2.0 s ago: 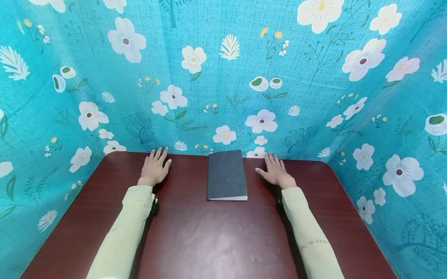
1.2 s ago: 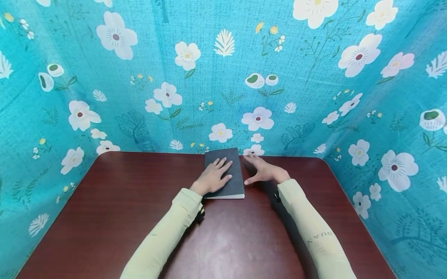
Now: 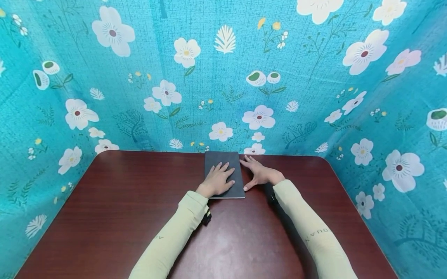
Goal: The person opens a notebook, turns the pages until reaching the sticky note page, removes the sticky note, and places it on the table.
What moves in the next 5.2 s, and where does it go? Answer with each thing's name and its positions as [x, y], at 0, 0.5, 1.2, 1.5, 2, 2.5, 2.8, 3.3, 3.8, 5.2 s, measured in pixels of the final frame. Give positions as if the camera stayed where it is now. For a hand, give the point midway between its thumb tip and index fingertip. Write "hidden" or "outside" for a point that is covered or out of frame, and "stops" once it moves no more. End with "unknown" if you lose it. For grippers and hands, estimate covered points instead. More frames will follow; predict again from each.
dark gray notebook: [225, 175] [225, 174] [224, 172] [224, 172] [223, 173] [220, 174] [217, 175] [206, 174] stops
left hand: [238, 175] [240, 173] [240, 162] [238, 158] [230, 154] [218, 152] [207, 151] [177, 160] [179, 172] [202, 174]

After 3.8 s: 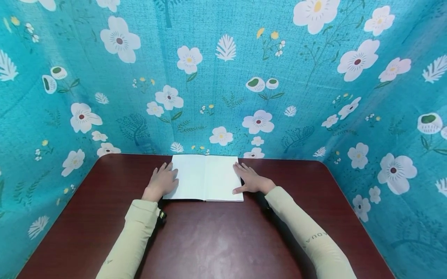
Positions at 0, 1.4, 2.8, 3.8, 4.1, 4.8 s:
left hand: [180, 175] [203, 177] [204, 178] [228, 192] [227, 195] [221, 197]

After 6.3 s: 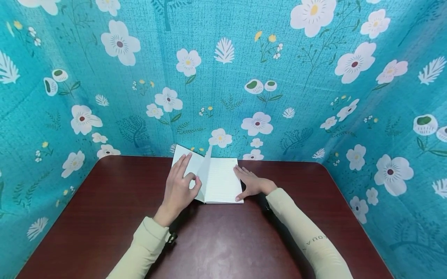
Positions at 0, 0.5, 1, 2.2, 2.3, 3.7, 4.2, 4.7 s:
left hand: [197, 178] [183, 182] [172, 192] [176, 189] [186, 183] [205, 178] stops

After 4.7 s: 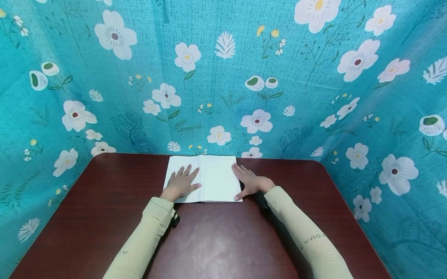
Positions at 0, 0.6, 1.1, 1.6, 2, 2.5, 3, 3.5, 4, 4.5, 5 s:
left hand: [202, 177] [203, 177] [221, 190] [223, 196] [215, 194] [213, 193] [212, 190] [212, 178] [201, 175] [188, 178] [173, 186]

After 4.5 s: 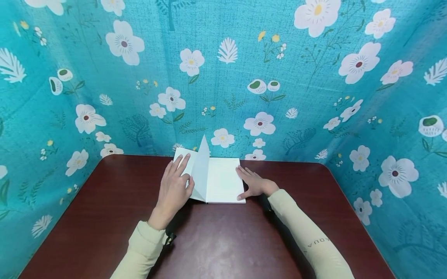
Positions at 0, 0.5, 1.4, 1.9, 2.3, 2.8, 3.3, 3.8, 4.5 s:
left hand: [192, 179] [177, 187] [170, 199] [170, 201] [169, 198] [190, 178] [211, 174] [208, 176] [207, 176]

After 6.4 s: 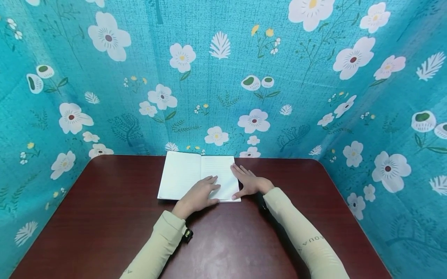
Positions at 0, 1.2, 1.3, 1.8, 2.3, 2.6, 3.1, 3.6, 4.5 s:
left hand: [223, 194] [213, 194] [212, 194] [211, 192] [209, 182] [210, 174] [204, 172] [194, 177] [167, 191]

